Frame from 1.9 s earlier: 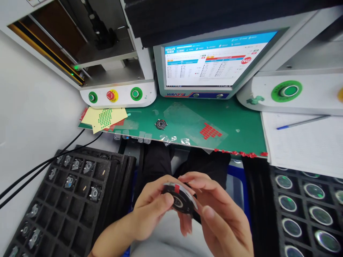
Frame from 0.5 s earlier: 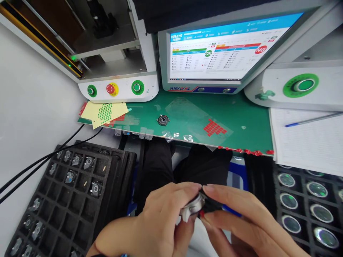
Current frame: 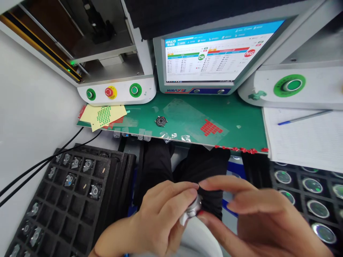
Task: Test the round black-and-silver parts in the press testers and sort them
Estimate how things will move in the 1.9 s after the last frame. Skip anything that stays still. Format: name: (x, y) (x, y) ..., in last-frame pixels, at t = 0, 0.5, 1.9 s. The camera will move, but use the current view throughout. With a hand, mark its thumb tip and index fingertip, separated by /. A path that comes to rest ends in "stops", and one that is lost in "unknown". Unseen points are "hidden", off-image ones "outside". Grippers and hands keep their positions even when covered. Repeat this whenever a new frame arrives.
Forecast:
left hand: (188, 222)/(203, 193) (191, 215)/(207, 193) (183, 190)/(191, 208)

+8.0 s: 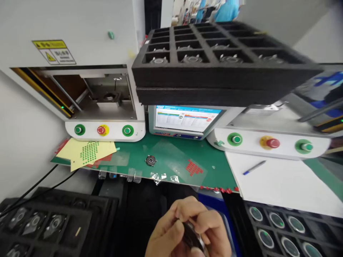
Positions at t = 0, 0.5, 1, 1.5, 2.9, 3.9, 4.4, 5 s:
round black-and-silver watch case: (192, 238) (196, 241) (205, 254) (238, 187) (197, 157) (193, 156) stops
round black-and-silver watch case: (151, 161) (151, 161) (151, 161) (153, 161) (162, 151) (169, 155) stops
round black-and-silver watch case: (109, 97) (109, 97) (109, 97) (109, 97) (109, 97) hidden hidden (137, 149)
round black-and-silver watch case: hidden (263, 103) (263, 103) (263, 103) (263, 103) hidden hidden (243, 154)
left hand: (182, 220)/(188, 222) (182, 224)/(194, 223) (198, 233)/outside (152, 166)/(156, 155) (167, 153)/(164, 152) unknown
right hand: (200, 246)/(194, 233) outside/(201, 228) outside/(219, 252) (233, 192)/(253, 185) (193, 159)/(194, 152) unknown

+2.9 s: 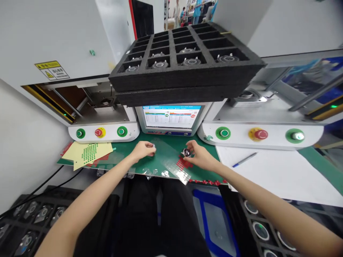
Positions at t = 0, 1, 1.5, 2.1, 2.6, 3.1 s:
round black-and-silver watch case: (153, 148) (160, 152) stops
round black-and-silver watch case: (106, 102) hidden hidden (129, 149) (137, 154) (135, 154)
round black-and-silver watch case: (247, 96) hidden hidden (226, 148) (209, 158) (209, 159)

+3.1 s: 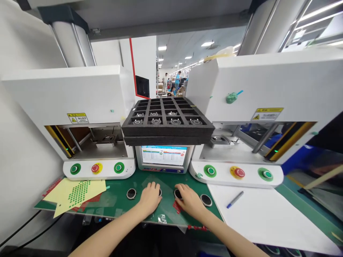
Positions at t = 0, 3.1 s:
round black-and-silver watch case: (178, 193) (224, 153)
right hand: (174, 197)/(174, 190) (215, 150)/(221, 151)

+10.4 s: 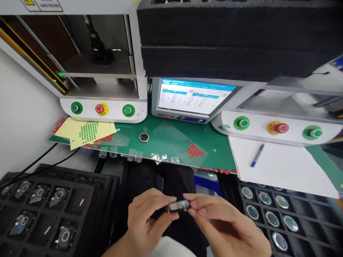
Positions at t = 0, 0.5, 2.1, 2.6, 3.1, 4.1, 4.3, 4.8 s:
round black-and-silver watch case: (144, 137) (144, 137) (144, 137) (144, 137) (149, 145) (166, 171) (180, 187) (188, 197)
round black-and-silver watch case: (178, 206) (182, 212) outside outside outside outside hidden hidden

